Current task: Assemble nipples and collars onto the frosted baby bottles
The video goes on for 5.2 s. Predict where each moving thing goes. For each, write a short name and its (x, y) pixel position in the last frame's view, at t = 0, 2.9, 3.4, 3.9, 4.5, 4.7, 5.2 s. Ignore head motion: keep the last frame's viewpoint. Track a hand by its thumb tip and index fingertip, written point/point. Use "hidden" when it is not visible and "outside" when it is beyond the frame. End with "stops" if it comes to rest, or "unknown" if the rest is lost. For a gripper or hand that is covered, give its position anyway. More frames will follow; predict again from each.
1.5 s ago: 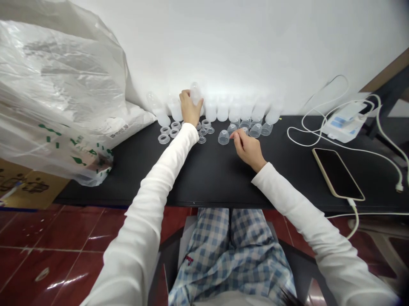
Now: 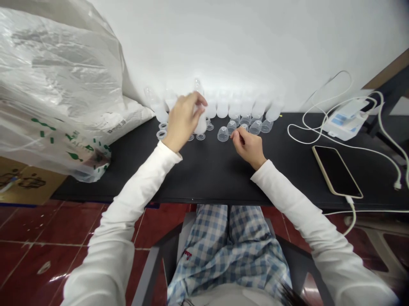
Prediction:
frosted baby bottle: (200, 121) (220, 114) stops
translucent collar ring: (161, 134) (161, 134) (161, 134) (162, 134) (199, 158) (215, 144) (216, 139)
clear dome cap: (223, 133) (223, 133) (223, 133) (223, 133) (223, 133) (223, 135) (230, 128)

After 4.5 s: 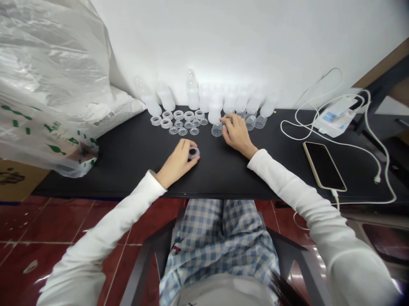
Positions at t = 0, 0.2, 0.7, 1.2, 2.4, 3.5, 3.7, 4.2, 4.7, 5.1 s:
translucent collar ring: (193, 153) (209, 139) (211, 134) (211, 134) (212, 135) (219, 133) (220, 133) (221, 132) (218, 135) (217, 136)
clear silicone nipple: (194, 131) (194, 131) hidden hidden (223, 129) (221, 130) (222, 131) (221, 133) (218, 137) (217, 138)
clear dome cap: (217, 130) (217, 130) (225, 123) stops
left hand: (196, 154)/(195, 148) (210, 144)/(212, 136) (201, 132)/(205, 123) (198, 126)/(200, 123) (215, 141)/(215, 131) (217, 129)/(211, 126) (217, 130)/(213, 128) (220, 133)/(215, 128) (221, 134)/(215, 131) (221, 133)/(216, 132)
right hand: (223, 127)/(219, 120) (219, 130)/(216, 122) (228, 133)/(226, 132) (231, 131)/(226, 128) (225, 127)/(223, 125) (220, 131)/(225, 131) (220, 131)/(224, 124) (219, 130)/(224, 130) (219, 133)/(223, 132) (217, 134)/(221, 134)

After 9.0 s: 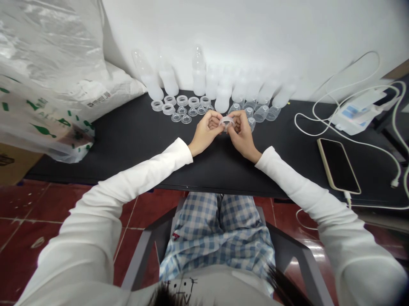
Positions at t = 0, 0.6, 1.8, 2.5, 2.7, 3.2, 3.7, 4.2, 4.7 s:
left hand: (229, 124)/(221, 120) (229, 123)/(220, 120) (228, 123)/(221, 121) (224, 122)/(220, 117) (225, 122)/(223, 114) (230, 128)/(224, 113) (230, 132)/(227, 114) (221, 112)/(226, 117) (218, 105)/(228, 123)
right hand: (225, 122)/(227, 118) (226, 123)/(226, 117) (227, 123)/(226, 121) (231, 120)/(227, 120) (232, 118)/(231, 119) (230, 120)/(229, 117) (234, 118)/(230, 118) (229, 121)/(226, 113) (230, 120)/(226, 120)

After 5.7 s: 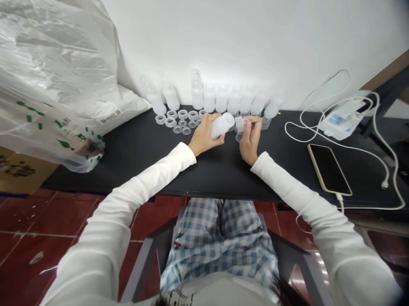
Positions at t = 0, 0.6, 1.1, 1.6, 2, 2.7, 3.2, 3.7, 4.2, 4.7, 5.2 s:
frosted baby bottle: (222, 125) (220, 131) (219, 132) (220, 131) (219, 129) (216, 126) (218, 130) (219, 134) (217, 128) (214, 123) (216, 128)
translucent collar ring: (239, 124) (231, 125) (232, 127) (233, 126) (232, 123) (228, 118) (230, 123) (232, 129) (228, 120) (223, 114) (225, 121)
clear silicone nipple: (245, 123) (237, 122) (237, 124) (239, 125) (238, 120) (234, 114) (236, 119) (238, 125) (234, 116) (228, 107) (231, 117)
left hand: (225, 132)/(220, 113) (221, 139)/(223, 122) (224, 141)/(224, 123) (224, 137)/(223, 119) (223, 136)/(223, 118) (223, 133)/(219, 115) (223, 139)/(223, 121) (224, 142)/(225, 124) (223, 136)/(220, 119) (222, 130)/(214, 114) (222, 135)/(219, 119)
right hand: (248, 122)/(244, 120) (239, 124)/(233, 117) (240, 125)/(233, 120) (238, 122)/(237, 124) (237, 126)/(236, 119) (236, 129)/(231, 133) (234, 129)/(234, 115) (230, 130)/(234, 119) (235, 126)/(230, 117) (235, 126)/(227, 116) (230, 130)/(220, 120)

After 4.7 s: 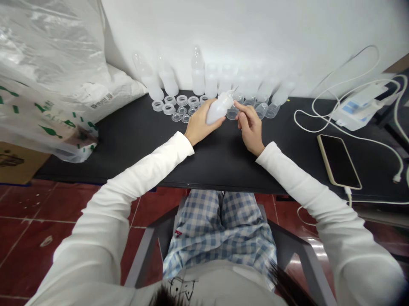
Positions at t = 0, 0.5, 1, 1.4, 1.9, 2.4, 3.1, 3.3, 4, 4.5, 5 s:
frosted baby bottle: (217, 110) (220, 116) (223, 119) (223, 119) (224, 124) (223, 120) (222, 122) (224, 124) (224, 122) stops
translucent collar ring: (227, 99) (230, 107) (236, 112) (236, 112) (239, 120) (235, 114) (237, 117) (238, 119) (238, 116) (240, 117) (242, 118)
clear silicone nipple: (233, 92) (237, 102) (243, 109) (243, 110) (246, 118) (243, 109) (244, 113) (245, 116) (245, 112) (248, 115) (249, 117)
left hand: (225, 119)/(217, 101) (225, 123)/(222, 106) (226, 126)/(225, 107) (227, 129)/(228, 109) (229, 133)/(231, 113) (227, 129)/(227, 110) (228, 132)/(228, 111) (229, 133)/(230, 113) (230, 131)/(229, 111) (232, 129)/(231, 108) (233, 130)/(231, 110)
right hand: (241, 113)/(231, 102) (236, 118)/(224, 107) (235, 116)/(227, 108) (233, 114)/(242, 95) (237, 114)/(244, 101) (242, 114)/(245, 98) (234, 117)/(240, 100) (233, 116)/(235, 112) (233, 119)/(236, 108) (234, 118)/(238, 110) (235, 118)/(239, 111)

